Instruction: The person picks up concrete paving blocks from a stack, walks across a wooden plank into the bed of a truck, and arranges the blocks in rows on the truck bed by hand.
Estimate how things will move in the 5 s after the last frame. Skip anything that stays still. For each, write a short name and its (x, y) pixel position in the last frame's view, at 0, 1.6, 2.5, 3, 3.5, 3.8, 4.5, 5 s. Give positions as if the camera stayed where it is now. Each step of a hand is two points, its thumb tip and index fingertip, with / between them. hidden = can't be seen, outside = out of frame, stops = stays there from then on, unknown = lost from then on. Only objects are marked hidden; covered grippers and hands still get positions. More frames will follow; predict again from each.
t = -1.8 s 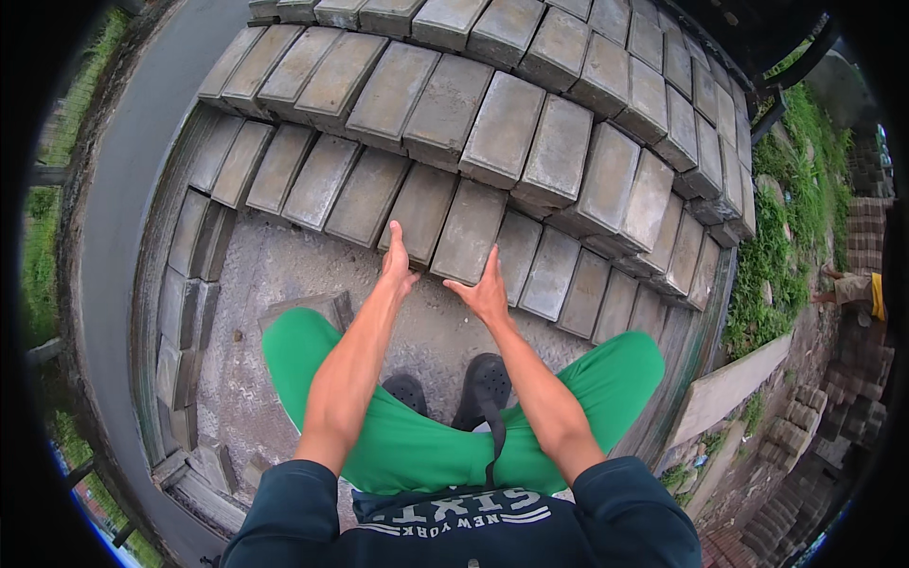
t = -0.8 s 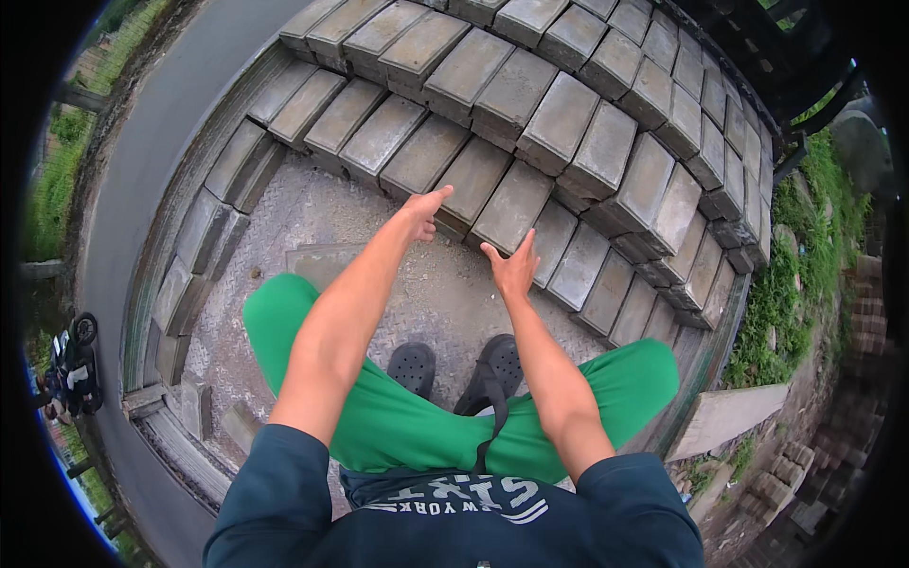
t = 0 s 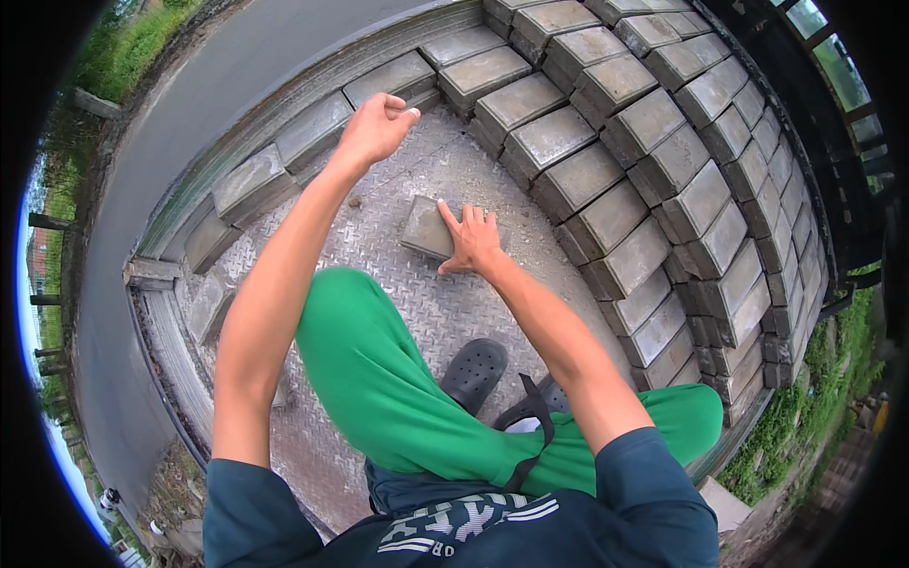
grey-brown concrete paving block: (435, 230) (638, 348) (649, 297) (661, 292) stops
grey concrete paving block with a rough end: hidden (465, 225) (482, 239) (494, 242) (498, 241) (483, 238) (699, 279) (678, 368)
left hand: (419, 116)/(399, 109) (470, 251)/(486, 218) (452, 241)/(465, 212) (461, 248)/(473, 216) (452, 242)/(469, 213) (446, 246)/(464, 204) (661, 298)/(687, 208) (688, 362)/(659, 316)
right hand: (446, 275)/(443, 203) (627, 343)/(665, 351) (600, 324)/(654, 318) (609, 320)/(658, 307) (609, 318)/(646, 298) (609, 317)/(645, 294) (608, 325)/(678, 296) (649, 376)/(669, 382)

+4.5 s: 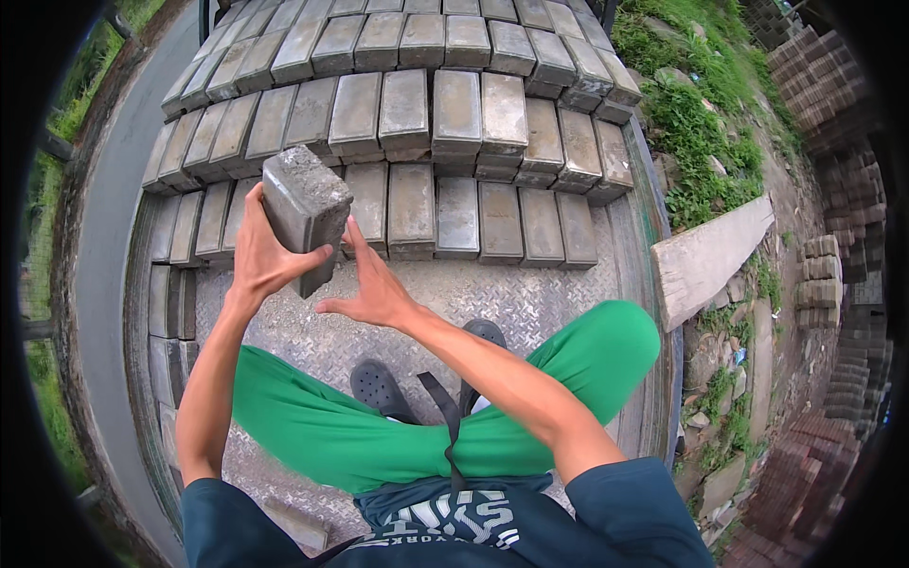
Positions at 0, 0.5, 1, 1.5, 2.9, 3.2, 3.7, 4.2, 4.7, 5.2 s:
grey concrete paving block with a rough end: (305, 213) (449, 245) (475, 230) (458, 213) (449, 203) (453, 209) (459, 200) stops
left hand: (325, 248)/(269, 182) (438, 233)/(405, 226) (417, 208)/(389, 203) (441, 259)/(415, 202) (383, 261)/(351, 208) (384, 266)/(357, 213) (388, 263)/(360, 211) (392, 262)/(366, 214) (391, 237)/(363, 212) (332, 389)/(375, 374)
right hand: (320, 309)/(356, 218) (451, 271)/(494, 244) (478, 235)/(499, 241) (457, 274)/(491, 219) (435, 258)/(478, 202) (443, 265)/(478, 206) (427, 266)/(440, 205) (417, 265)/(413, 229) (418, 248)/(416, 216) (331, 398)/(344, 391)

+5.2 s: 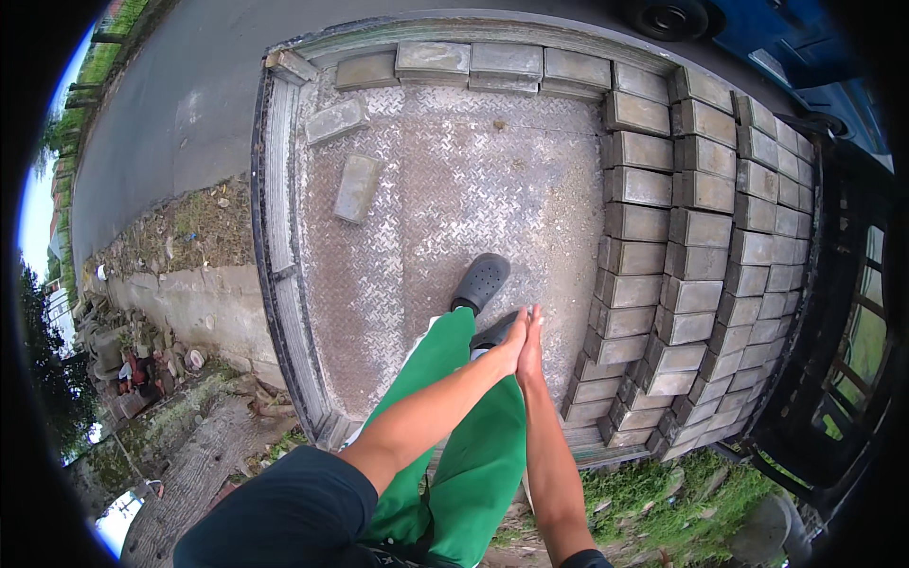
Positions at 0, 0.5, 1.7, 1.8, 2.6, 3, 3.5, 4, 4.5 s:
grey concrete paving block: (358, 187) (358, 187) (354, 182) (354, 187) (481, 175) (585, 121) (635, 74) (649, 77) (645, 76)
left hand: (539, 305)/(537, 317) (327, 216)/(350, 227) (347, 208)/(331, 173) (341, 214)/(330, 177) (462, 208)/(453, 159) (458, 102)/(448, 88) (453, 101)/(463, 82) (455, 86)/(463, 70) (396, 119)/(392, 103)
right hand: (541, 317)/(532, 304) (448, 273)/(460, 270) (358, 165)/(387, 167) (365, 154)/(383, 175) (467, 183)/(471, 208) (587, 116)/(590, 144) (596, 77)/(638, 97) (619, 84)/(659, 96) (623, 82)/(650, 91)

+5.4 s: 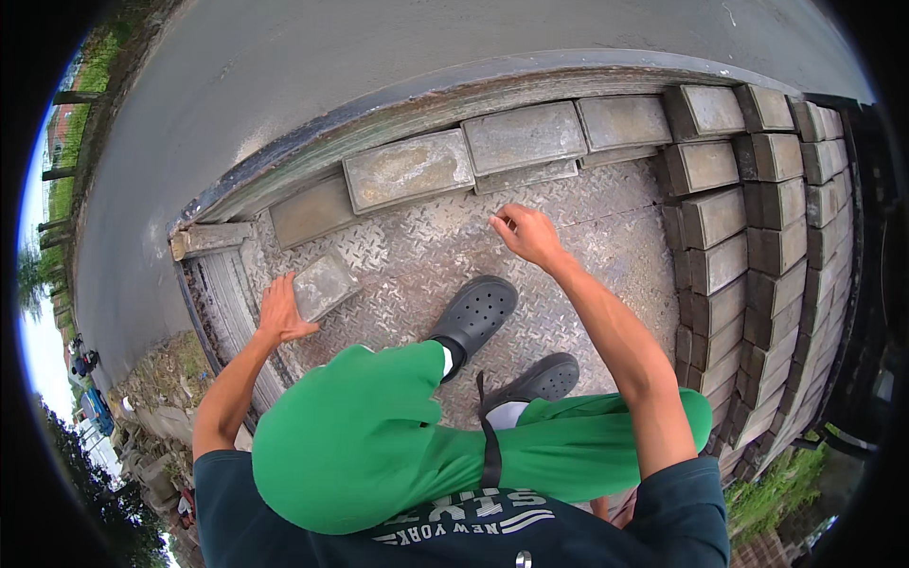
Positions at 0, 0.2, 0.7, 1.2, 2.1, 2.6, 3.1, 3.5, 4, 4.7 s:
white-stained concrete paving block: (320, 288) (384, 282) (620, 239) (716, 269) (719, 168) (731, 161) (724, 162) stops
left hand: (313, 324)/(293, 272) (355, 316)/(349, 249) (574, 243)/(638, 195) (678, 283)/(716, 230) (665, 170)/(708, 115) (684, 160)/(708, 121) (713, 173)/(667, 145) (706, 165)/(674, 171) (710, 168)/(665, 181) (708, 162)/(668, 186)
right hand: (492, 221)/(502, 219) (467, 240)/(470, 237) (640, 236)/(635, 232) (739, 263)/(722, 260) (674, 184)/(717, 188) (687, 179)/(735, 183) (670, 194)/(712, 196) (671, 195)/(718, 198) (688, 241)/(710, 246) (689, 240)/(704, 238)

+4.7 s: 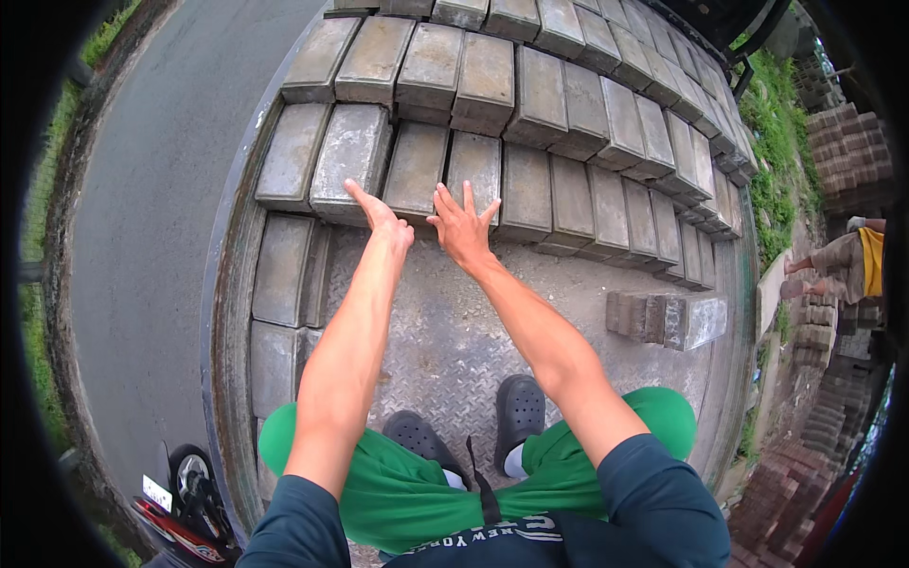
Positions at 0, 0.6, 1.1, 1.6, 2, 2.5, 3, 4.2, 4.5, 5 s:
whitish-grey concrete paving block: (703, 321) (703, 321) (697, 319) (683, 307) (701, 301) (532, 236) (418, 226) (411, 151) stops
left hand: (345, 180)/(376, 212) (446, 195)/(467, 215) (684, 295)/(636, 285) (682, 294)/(635, 281) (709, 282)/(652, 267) (498, 215)/(467, 232) (383, 232)/(386, 252) (379, 172)/(381, 215) (337, 159)/(338, 209) (338, 166)/(340, 207)
right hand: (433, 217)/(438, 195) (608, 228)/(619, 229) (728, 298)/(728, 299) (707, 293)/(694, 291) (727, 289)/(711, 290) (574, 187)/(575, 208) (429, 165)/(449, 178) (411, 199)/(445, 161) (398, 218)/(445, 150) (406, 218)/(450, 150)

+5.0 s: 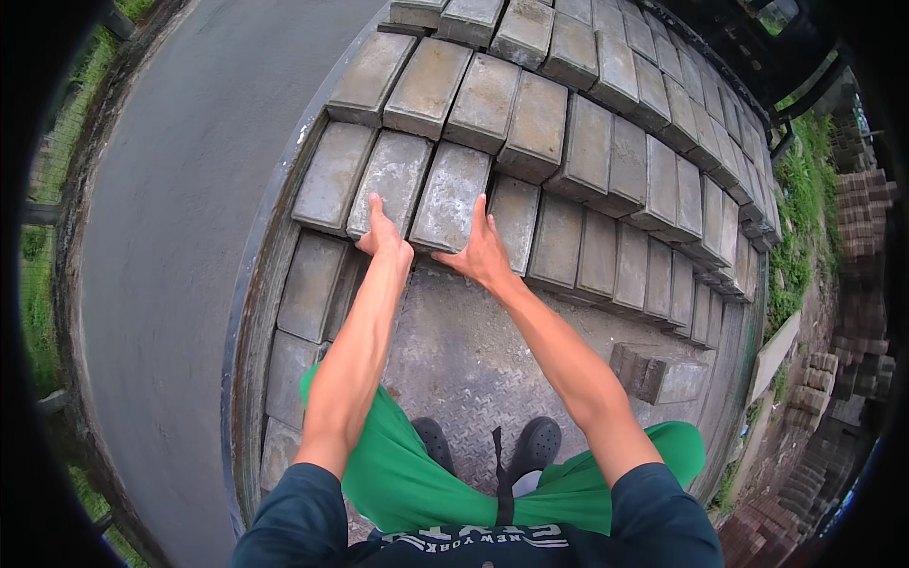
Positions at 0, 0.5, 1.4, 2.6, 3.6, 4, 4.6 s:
grey-brown concrete paving block: (680, 382) (680, 382) (680, 382) (673, 389) (517, 255) (514, 242) (523, 223)
left hand: (373, 195)/(369, 230) (380, 217)/(378, 226) (503, 245)/(465, 242) (662, 376)/(624, 368) (496, 263)/(492, 275) (487, 262)/(490, 275) (482, 248)/(424, 243)
right hand: (434, 259)/(485, 197) (447, 255)/(444, 212) (542, 273)/(560, 243) (699, 352)/(679, 358) (515, 259)/(539, 249) (496, 293)/(538, 247) (497, 276)/(535, 225)

